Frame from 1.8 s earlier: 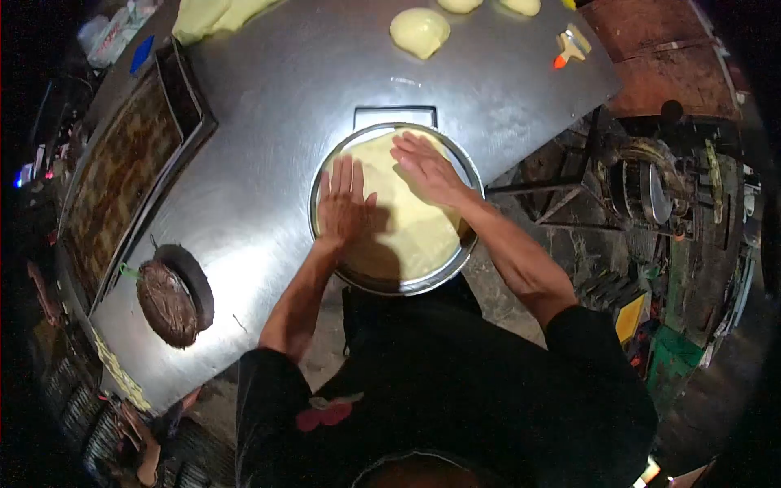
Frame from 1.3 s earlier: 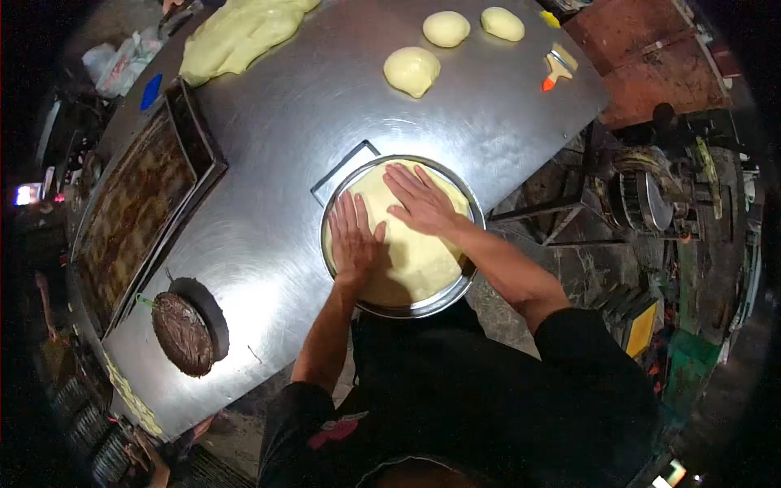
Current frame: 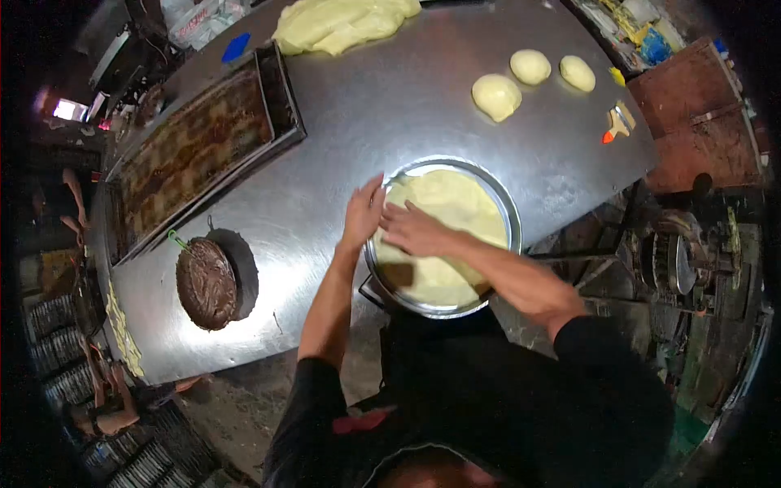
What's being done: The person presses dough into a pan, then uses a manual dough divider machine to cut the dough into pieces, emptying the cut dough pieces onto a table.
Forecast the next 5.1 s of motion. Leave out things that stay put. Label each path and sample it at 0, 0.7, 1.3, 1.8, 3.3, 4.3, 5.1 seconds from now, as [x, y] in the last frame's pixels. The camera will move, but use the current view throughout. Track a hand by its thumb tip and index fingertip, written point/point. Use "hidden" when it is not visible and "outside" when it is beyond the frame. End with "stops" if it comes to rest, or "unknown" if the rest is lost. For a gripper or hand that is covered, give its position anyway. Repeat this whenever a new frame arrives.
round metal pan with handle: [443, 237] [438, 232] [429, 234] [426, 242] [429, 248] [444, 242] [441, 230]
flattened yellow dough: [442, 237] [438, 232] [428, 234] [425, 241] [428, 248] [443, 241] [441, 230]
left hand: [381, 199]/[381, 189] [421, 220]/[410, 189] [360, 209]/[361, 190] [423, 215]/[408, 186] [412, 226]/[399, 197] [422, 219]/[413, 189] [429, 211]/[419, 181]
right hand: [388, 236]/[383, 201] [435, 204]/[437, 178] [390, 227]/[387, 194] [427, 206]/[427, 180] [425, 221]/[434, 185] [411, 210]/[414, 182] [449, 197]/[449, 175]

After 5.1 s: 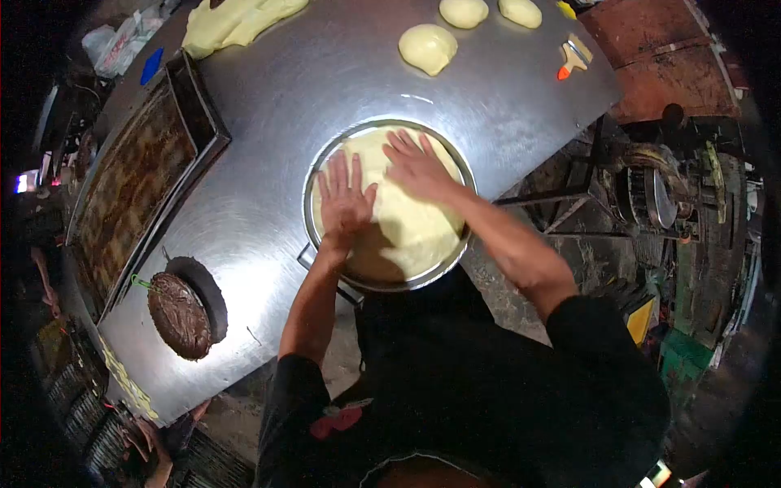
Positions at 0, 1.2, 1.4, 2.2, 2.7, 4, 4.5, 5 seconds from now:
round metal pan with handle: [389, 205] [382, 199] [382, 195] [389, 205] [379, 207] [390, 216] [388, 201] [401, 188]
flattened yellow dough: [389, 205] [379, 202] [377, 197] [382, 206] [379, 207] [388, 218] [388, 200] [407, 193]
left hand: [373, 187]/[355, 157] [362, 176]/[349, 148] [302, 171]/[295, 149] [335, 234]/[312, 214] [362, 180]/[336, 155] [379, 188]/[361, 156] [333, 134]/[319, 109] [339, 237]/[309, 224]
right hand: [390, 168]/[388, 143] [377, 163]/[374, 137] [364, 188]/[364, 150] [352, 192]/[349, 154] [379, 167]/[383, 136] [383, 185]/[388, 150] [345, 183]/[344, 148] [478, 198]/[502, 174]

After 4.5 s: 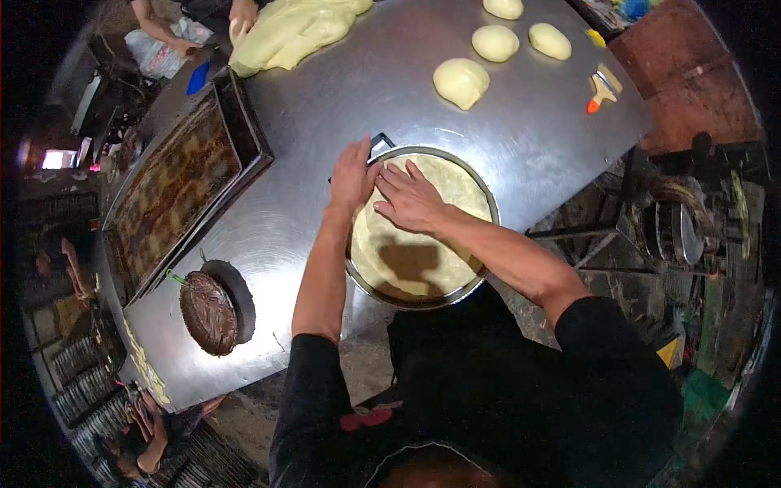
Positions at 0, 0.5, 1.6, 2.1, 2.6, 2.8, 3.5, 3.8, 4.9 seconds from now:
round metal pan with handle: [421, 227] [434, 215] [619, 266] [668, 246] [664, 255] stops
flattened yellow dough: [421, 227] [439, 221] [633, 276] hidden hidden hidden hidden hidden hidden
long metal dough divider lever: hidden hidden [733, 158] [758, 174] [746, 195] [724, 298] [676, 283] [678, 295] [674, 278]
left hand: [372, 161]/[360, 136] [371, 258]/[345, 243] [603, 298]/[606, 288] [686, 249]/[681, 248] unknown
right hand: [381, 207]/[383, 175] [506, 229]/[531, 207] [644, 306]/[638, 301] unknown

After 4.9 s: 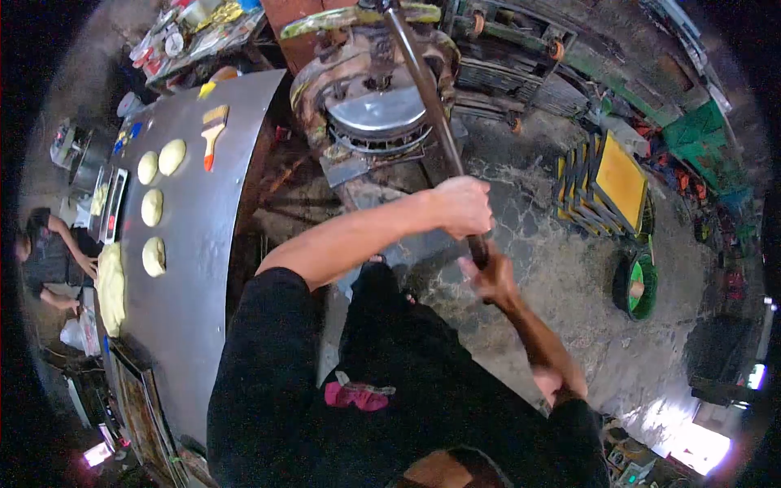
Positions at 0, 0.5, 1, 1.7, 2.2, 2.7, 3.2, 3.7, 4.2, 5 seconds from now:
round metal pan with handle: [381, 137] [381, 137] [385, 130] [416, 217] [381, 343] [393, 339] [293, 427] [188, 483] [159, 476] [154, 459]
flattened yellow dough: hidden hidden hidden [421, 227] [381, 303] [370, 310] [281, 408] [184, 461] [173, 452] [163, 444]

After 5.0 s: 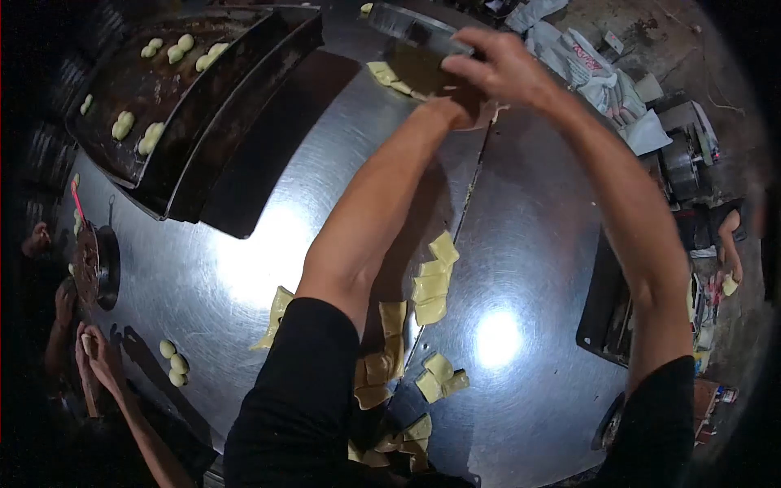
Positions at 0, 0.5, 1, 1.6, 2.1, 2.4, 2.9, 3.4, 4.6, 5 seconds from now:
round metal pan with handle: [430, 43] [479, 51] [471, 41] [471, 34] [491, 40] [505, 45] [555, 35] [671, 272] outside outside
left hand: [497, 102]/[499, 89] [477, 51]/[471, 47] [490, 69]/[500, 49] [508, 180]/[511, 152] [315, 423]/[310, 393] [282, 451]/[270, 428] [284, 470]/[270, 450] [349, 478]/[342, 459] [584, 475]/[580, 458] [615, 165]/[568, 148]
right hand: [446, 64]/[451, 36] [480, 34]/[488, 36] [487, 35]/[496, 37] [520, 40]/[525, 25] [519, 37]/[530, 29] [520, 55]/[530, 41] [534, 64]/[553, 66] [716, 288]/[703, 286] outside outside

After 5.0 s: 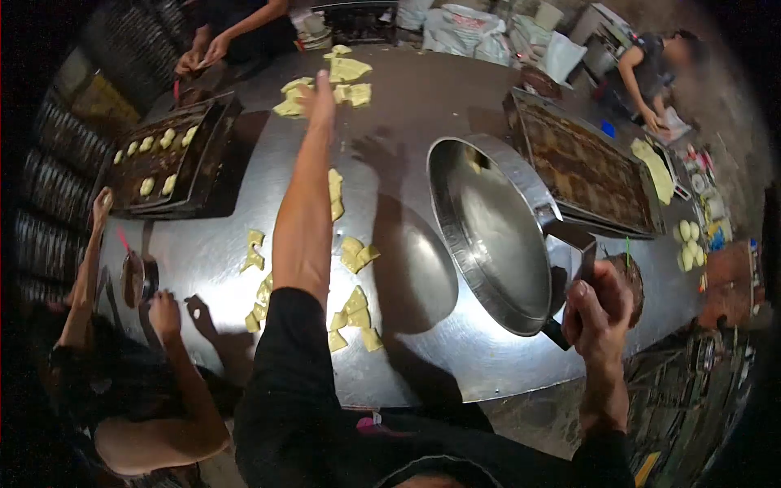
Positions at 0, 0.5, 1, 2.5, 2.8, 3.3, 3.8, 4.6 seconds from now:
round metal pan with handle: [494, 234] [474, 231] [577, 292] [659, 286] [653, 288] [660, 281] [667, 279] [667, 285]
pastry brush with orange-tipped handle: hidden hidden hidden [717, 273] [713, 266] [717, 289] [710, 265] [702, 270]
left hand: [328, 81]/[336, 89] [442, 157]/[441, 151] [415, 185]/[407, 171] [657, 283]/[653, 271] [657, 293]/[651, 287] [653, 283]/[649, 279] [656, 274]/[651, 269] [655, 274]/[650, 269]
right hand: [576, 279]/[573, 275] [563, 258]/[558, 259] [645, 346]/[639, 340] [689, 304]/[688, 307] [702, 271]/[702, 266] [696, 300]/[693, 297] [688, 273]/[685, 274] [683, 278]/[679, 273]

